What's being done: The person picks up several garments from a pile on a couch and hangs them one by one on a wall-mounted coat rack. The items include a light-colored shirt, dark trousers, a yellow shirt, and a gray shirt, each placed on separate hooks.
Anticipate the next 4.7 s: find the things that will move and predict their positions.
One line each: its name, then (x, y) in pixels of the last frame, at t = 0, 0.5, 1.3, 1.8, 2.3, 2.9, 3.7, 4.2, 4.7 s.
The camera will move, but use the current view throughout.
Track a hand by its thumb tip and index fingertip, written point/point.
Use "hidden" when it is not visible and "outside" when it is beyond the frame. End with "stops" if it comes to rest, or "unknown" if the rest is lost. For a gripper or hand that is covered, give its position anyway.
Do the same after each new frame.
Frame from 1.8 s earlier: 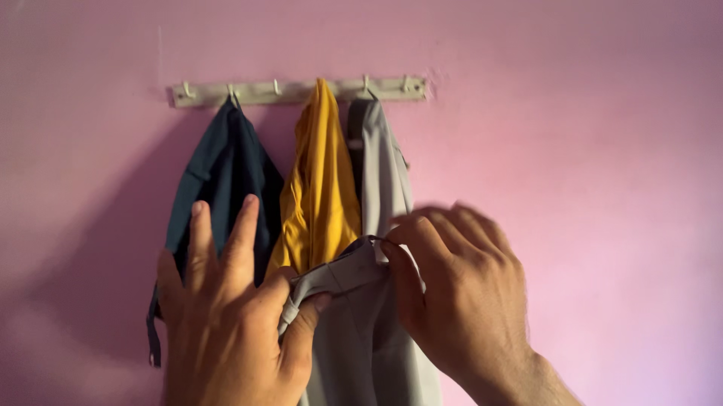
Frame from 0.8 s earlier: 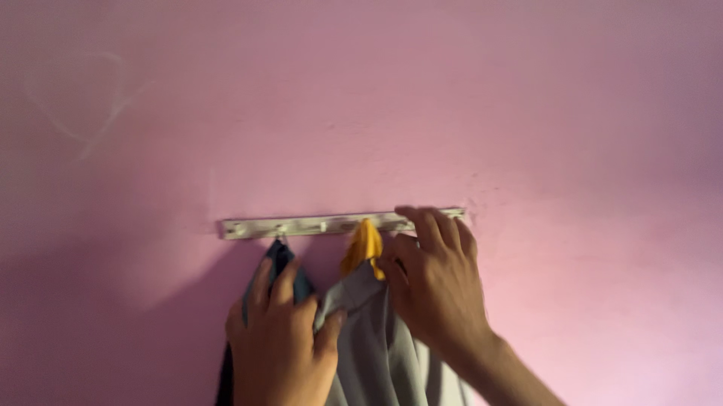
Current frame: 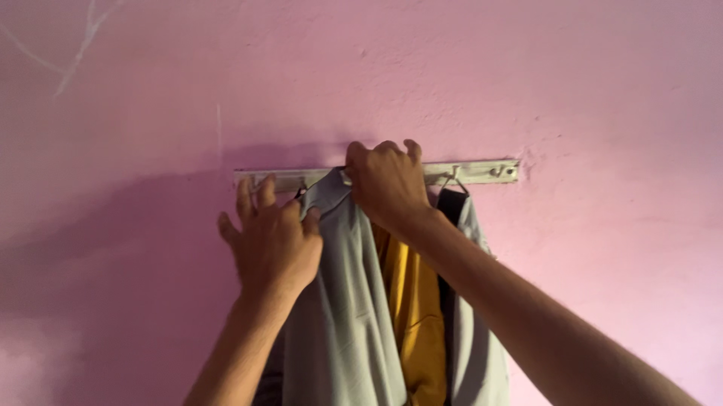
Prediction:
light gray trousers: (342, 304) (342, 300) (348, 299) (356, 330) stops
left hand: (311, 216)/(297, 217) (313, 214)/(297, 218) (315, 241)/(301, 233) (320, 258)/(290, 204) (355, 357)/(323, 270) outside/(423, 359) unknown
right hand: (350, 168)/(357, 168) (359, 165)/(356, 172) (361, 189)/(362, 190) (436, 230)/(438, 187) (653, 329)/(616, 253) outside unknown

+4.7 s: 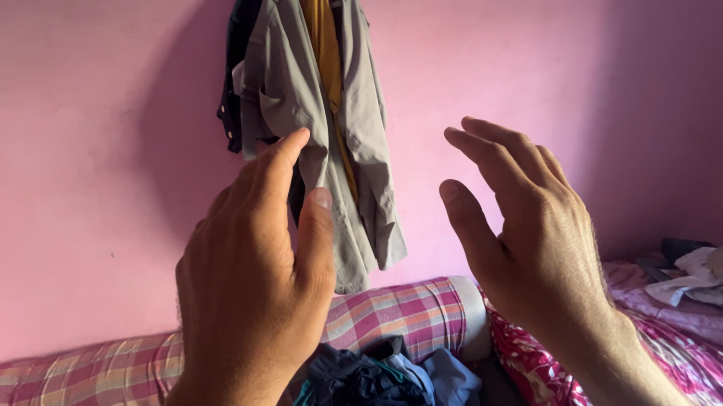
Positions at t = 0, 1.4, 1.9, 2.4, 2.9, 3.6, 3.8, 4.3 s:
left hand: (316, 196)/(293, 139) (409, 227)/(381, 187) (384, 241)/(360, 208) (379, 246)/(361, 219) (377, 262)/(359, 238) (375, 281)/(359, 259) (372, 289)/(356, 267) (374, 307)/(363, 286)
right hand: (449, 185)/(455, 137) (468, 224)/(464, 192) (441, 235)/(440, 205) (433, 240)/(431, 214) (426, 256)/(426, 230) (426, 278)/(435, 248) (423, 285)/(432, 255) (418, 302)/(426, 274)

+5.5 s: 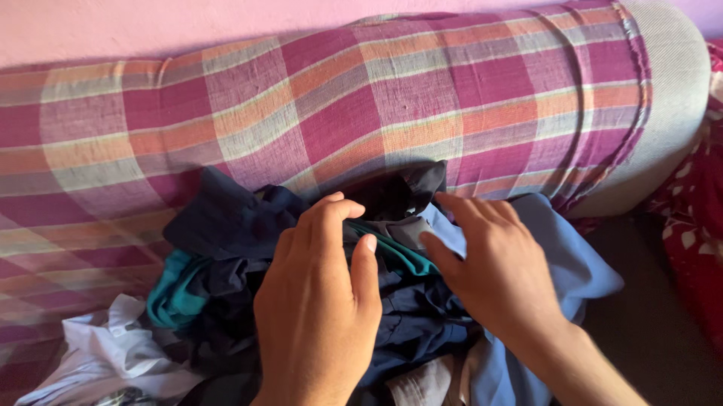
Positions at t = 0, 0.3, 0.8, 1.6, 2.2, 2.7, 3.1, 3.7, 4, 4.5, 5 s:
blue-gray trousers: (554, 282) (537, 272) (594, 257) outside hidden hidden hidden hidden hidden hidden hidden
left hand: (368, 240)/(351, 209) (355, 240)/(336, 206) (393, 232)/(385, 190) outside/(720, 142) unknown
right hand: (424, 238)/(443, 195) (410, 241)/(434, 231) (452, 258)/(459, 230) outside unknown

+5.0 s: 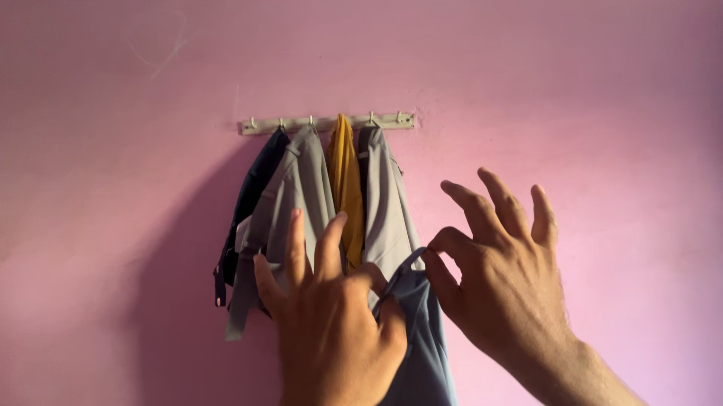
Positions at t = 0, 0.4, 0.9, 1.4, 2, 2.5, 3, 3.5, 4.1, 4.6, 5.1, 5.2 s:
blue-gray trousers: (418, 344) (398, 303) (383, 289) (402, 290) (414, 306) (404, 281) (418, 273) (445, 267) (432, 268) (426, 272) (431, 283) (431, 283)
left hand: (384, 309)/(377, 287) (380, 245)/(375, 234) (364, 206)/(355, 194) (359, 208)/(352, 196) (376, 212)/(366, 211) (391, 166)/(384, 162) (393, 139)/(389, 136) (398, 134)/(397, 136) (387, 142)/(385, 142) (392, 153)/(383, 151) (381, 138)/(377, 124) (375, 128)/(369, 114)
right hand: (429, 257)/(443, 257) (428, 203)/(438, 206) (396, 170)/(405, 169) (389, 177)/(397, 179) (400, 184)/(407, 185) (415, 140)/(421, 140) (413, 121)/(416, 123) (420, 115)/(428, 120) (406, 120)/(413, 126) (405, 127)/(409, 129) (405, 119)/(406, 111) (405, 114)/(407, 102)

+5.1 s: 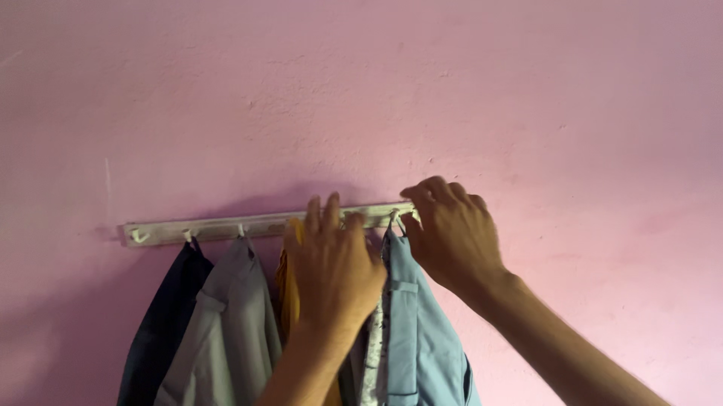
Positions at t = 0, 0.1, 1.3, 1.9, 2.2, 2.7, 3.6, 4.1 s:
left hand: (367, 248)/(359, 218) (357, 237)/(347, 208) (239, 300)/(240, 242) (254, 356)/(255, 292) outside/(246, 361) outside unknown
right hand: (406, 218)/(408, 198) (408, 216)/(411, 191) (447, 251)/(447, 222) (446, 310)/(447, 277) (430, 369)/(433, 330) outside unknown

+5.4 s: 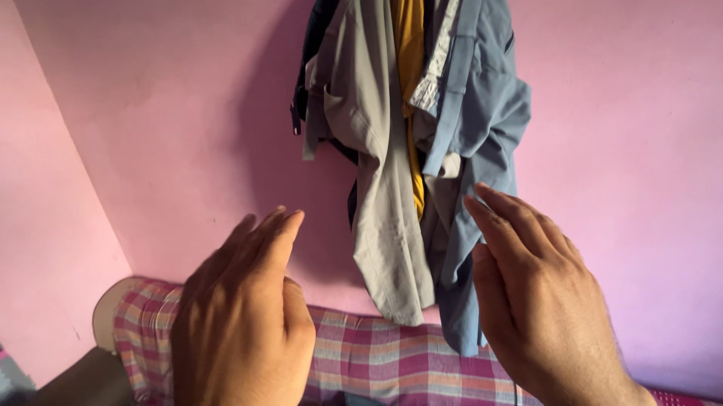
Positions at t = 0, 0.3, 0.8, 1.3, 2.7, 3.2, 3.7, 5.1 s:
teal garment: hidden outside outside outside outside outside outside (373, 354)
left hand: (273, 272)/(281, 208) (289, 289)/(294, 224) (284, 325)/(288, 264) (288, 358)/(292, 296) (281, 393)/(278, 360) outside outside (336, 376)/(324, 374)
right hand: (483, 251)/(474, 199) (474, 278)/(466, 226) (465, 306)/(458, 255) (426, 335)/(422, 288) (342, 371)/(346, 338) outside/(352, 383) outside (385, 307)/(396, 306)

